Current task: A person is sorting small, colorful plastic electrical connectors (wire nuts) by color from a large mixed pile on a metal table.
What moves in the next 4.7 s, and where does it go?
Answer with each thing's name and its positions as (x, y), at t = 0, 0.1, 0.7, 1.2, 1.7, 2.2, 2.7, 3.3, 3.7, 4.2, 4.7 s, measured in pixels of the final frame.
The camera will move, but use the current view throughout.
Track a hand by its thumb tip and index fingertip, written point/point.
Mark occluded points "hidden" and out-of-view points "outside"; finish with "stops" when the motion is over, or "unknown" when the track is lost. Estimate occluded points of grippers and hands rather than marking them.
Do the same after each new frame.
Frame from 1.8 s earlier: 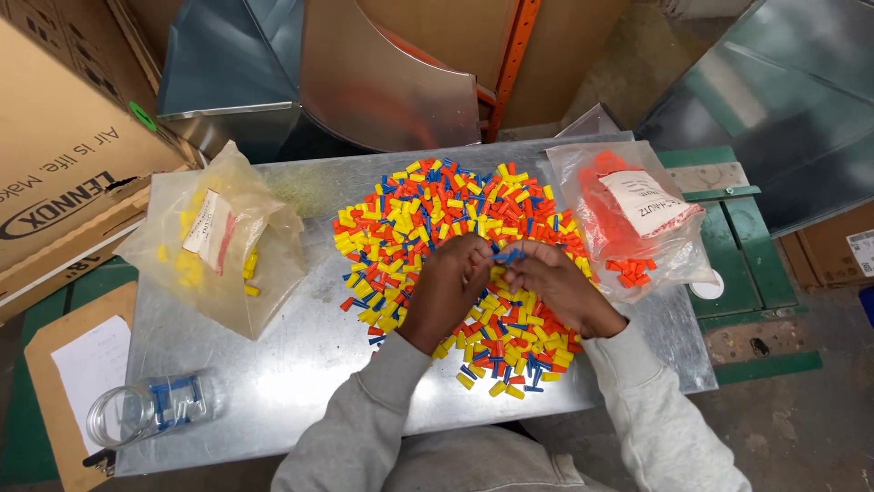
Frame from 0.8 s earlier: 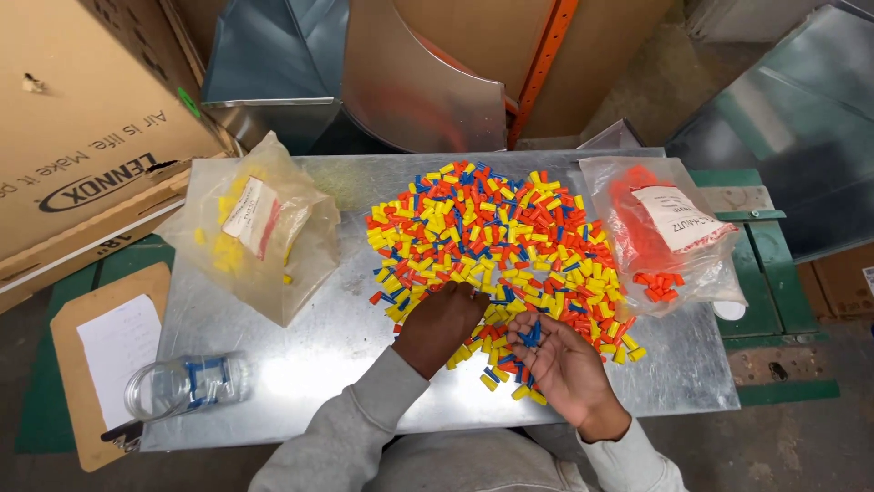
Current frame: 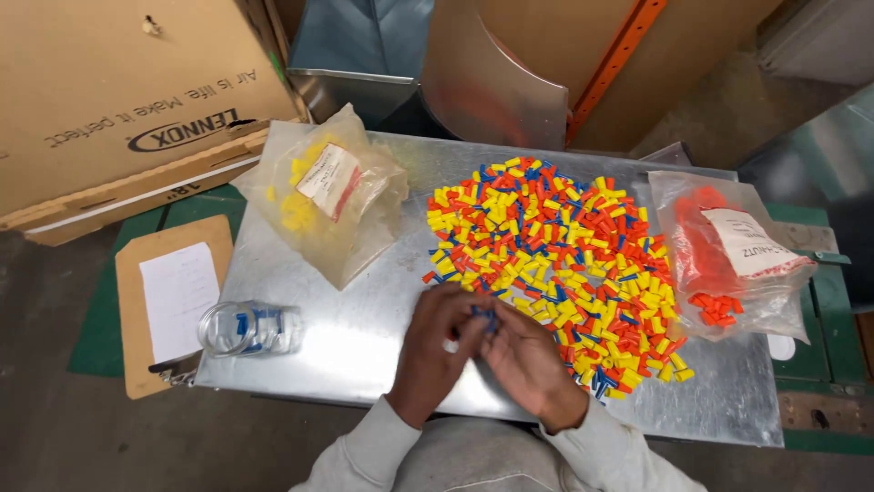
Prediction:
bunch of blue wire nuts: (485, 317) (439, 298) (215, 303) hidden hidden hidden hidden hidden hidden hidden hidden
bunch of blue wire nuts: hidden hidden hidden hidden hidden hidden hidden hidden hidden (483, 291) (504, 374)
left hand: (475, 318)/(476, 307) (401, 309)/(400, 298) (403, 315)/(402, 297) (428, 322)/(433, 300) (352, 312)/(359, 294) (291, 336)/(301, 314) (211, 328)/(208, 310) (432, 351)/(435, 332) (448, 335)/(449, 319) (456, 326)/(460, 310) (464, 313)/(468, 303)
right hand: (499, 303)/(479, 304) (447, 280)/(428, 279) (208, 266)/(191, 291) (292, 250)/(265, 258) (503, 300)/(486, 300) (524, 328)/(516, 322) (457, 348)/(447, 323) (467, 331)/(456, 323) (468, 315)/(447, 311) (476, 297)/(472, 286) (512, 366)/(496, 357)

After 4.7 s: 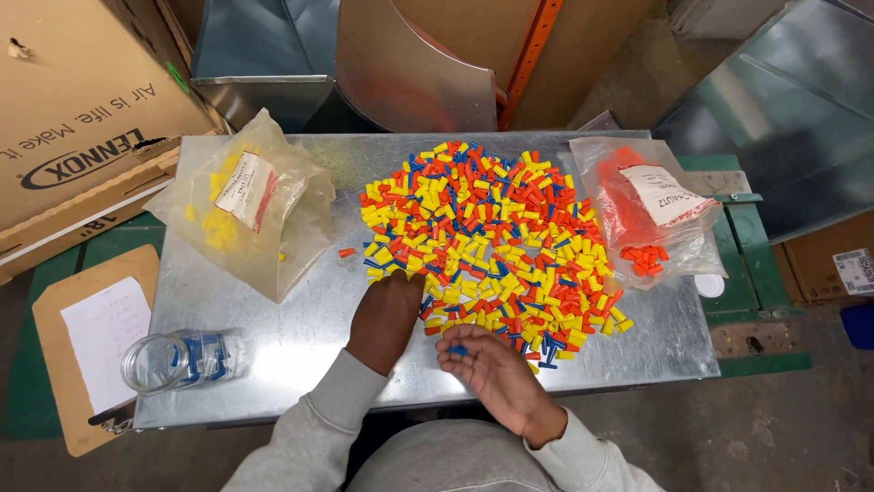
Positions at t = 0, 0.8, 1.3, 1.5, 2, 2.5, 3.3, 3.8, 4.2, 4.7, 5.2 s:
bunch of blue wire nuts: (457, 351) (447, 350) (471, 341) (472, 349) (482, 335) (502, 339) (239, 309) (141, 330) (180, 354) hidden hidden
left hand: (416, 301)/(418, 290) (408, 294)/(412, 290) (430, 301)/(429, 304) (425, 299)/(431, 297) (464, 307)/(460, 313) (463, 305)/(465, 300) (167, 414)/(188, 388) (100, 383)/(96, 359) (123, 367)/(94, 352) (371, 318)/(376, 305) (402, 300)/(402, 302)
right hand: (464, 342)/(448, 337) (454, 343)/(433, 337) (482, 317)/(453, 320) (483, 328)/(452, 328) (493, 318)/(469, 305) (515, 321)/(490, 320) (250, 263)/(202, 300) (122, 276)/(90, 335) (151, 283)/(104, 321) (387, 336)/(377, 315) (441, 358)/(434, 330)

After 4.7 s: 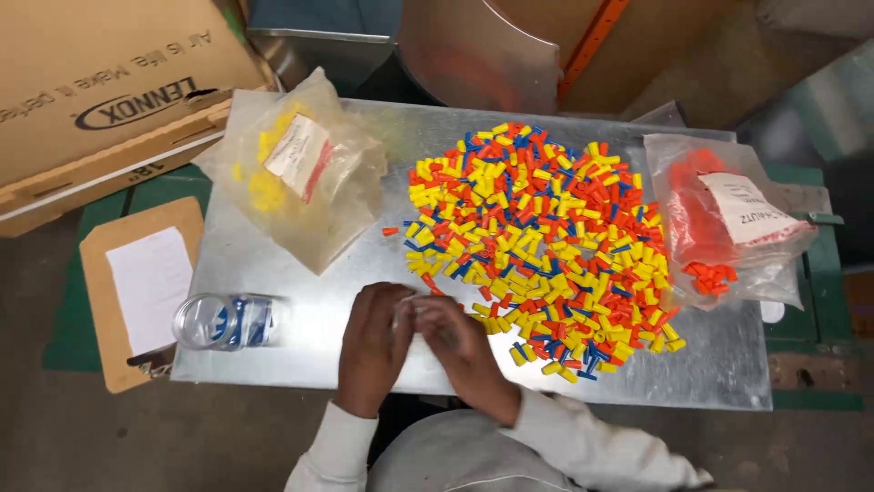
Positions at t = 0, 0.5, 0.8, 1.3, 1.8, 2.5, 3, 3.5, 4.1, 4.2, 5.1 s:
bunch of orange wire nuts: hidden hidden hidden (481, 313) (512, 344) (499, 345) (499, 349) (514, 338) (754, 283) hidden hidden
left hand: (406, 307)/(411, 293) (436, 287)/(435, 289) (419, 309)/(422, 308) (481, 318)/(478, 308) (456, 323)/(461, 298) (442, 313)/(435, 290) (421, 316)/(431, 296) (528, 343)/(537, 318) (486, 259)/(496, 239) (489, 260)/(498, 241) (499, 278)/(505, 265)
right hand: (420, 328)/(412, 304) (472, 355)/(467, 325) (480, 341)/(462, 327) (492, 311)/(470, 302) (516, 330)/(493, 329) (499, 336)/(480, 330) (498, 339)/(481, 332) (532, 321)/(512, 314) (804, 270)/(778, 272) (830, 244)/(777, 228) (588, 295)/(561, 275)

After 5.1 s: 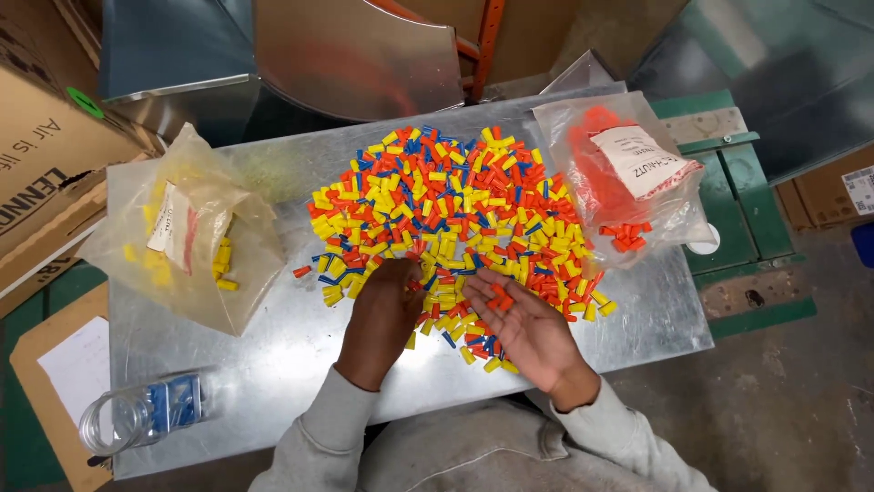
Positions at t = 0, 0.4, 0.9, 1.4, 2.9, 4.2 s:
bunch of orange wire nuts: (500, 298) (501, 315) (487, 319) (484, 317) (499, 309) hidden
left hand: (419, 290)/(421, 276) (421, 283)/(422, 270) (418, 290)/(425, 275) (422, 283)/(423, 282) (500, 314)/(509, 290) (488, 295)/(510, 274)
right hand: (509, 284)/(483, 269) (507, 302)/(481, 291) (491, 305)/(467, 298) (489, 303)/(467, 296) (521, 291)/(503, 280) (594, 287)/(584, 275)

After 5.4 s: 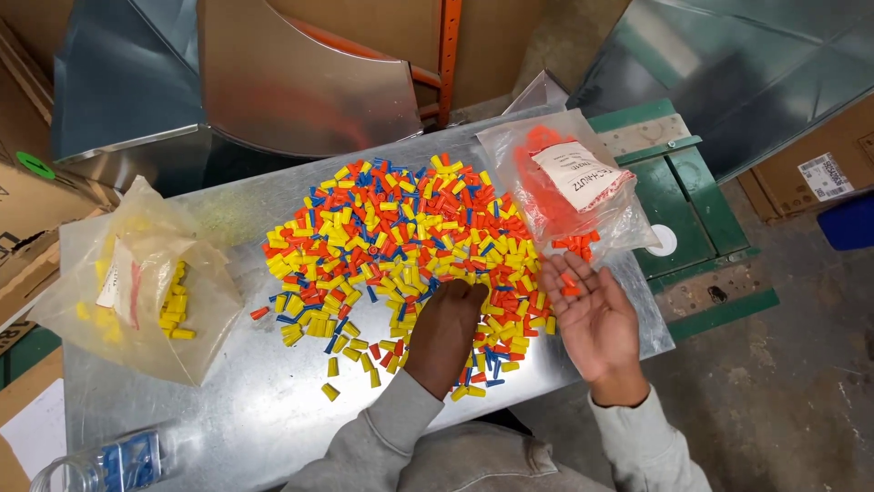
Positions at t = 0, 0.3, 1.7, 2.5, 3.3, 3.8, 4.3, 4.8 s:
bunch of orange wire nuts: (568, 284) (534, 299) hidden hidden hidden hidden hidden hidden
bunch of orange wire nuts: hidden hidden hidden hidden hidden (539, 304) (606, 260) hidden
left hand: (475, 314)/(483, 294) (470, 314)/(491, 286) (487, 308)/(497, 289) (514, 320)/(528, 296) (496, 309)/(513, 284) (526, 317)/(562, 291) (491, 305)/(498, 280) (481, 309)/(501, 272)
right hand: (603, 267)/(571, 254) (556, 281)/(530, 268) (623, 215)/(622, 184) (560, 309)/(552, 297) (553, 319)/(550, 299) (550, 289)/(532, 273) (625, 249)/(602, 235) (658, 217)/(638, 193)

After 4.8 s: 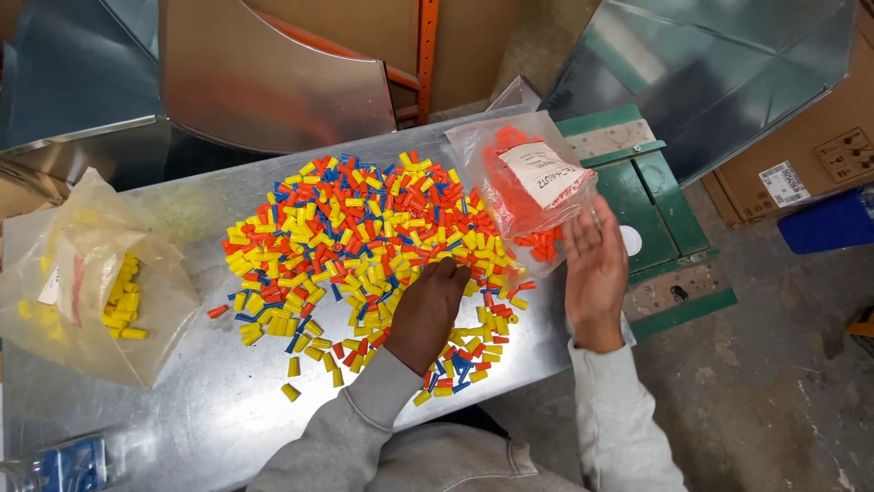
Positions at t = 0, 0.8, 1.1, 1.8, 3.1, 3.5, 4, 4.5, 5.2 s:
bunch of orange wire nuts: hidden hidden (466, 309) (482, 322) (521, 306) (568, 238) hidden hidden hidden
bunch of orange wire nuts: hidden hidden hidden hidden hidden hidden (489, 277) (575, 264) hidden
left hand: (447, 311)/(467, 274) (425, 278)/(432, 271) (435, 279)/(439, 252) (428, 284)/(435, 263) (492, 277)/(491, 258) (472, 268)/(482, 252) (485, 287)/(499, 266) (360, 247)/(362, 233) (354, 262)/(361, 250)
right hand: (614, 219)/(597, 197) (477, 317)/(462, 305) (492, 296)/(462, 283) (489, 310)/(469, 300) (541, 292)/(517, 273) (636, 221)/(585, 212) (538, 282)/(511, 269) (602, 246)/(577, 239) (552, 277)/(537, 265)

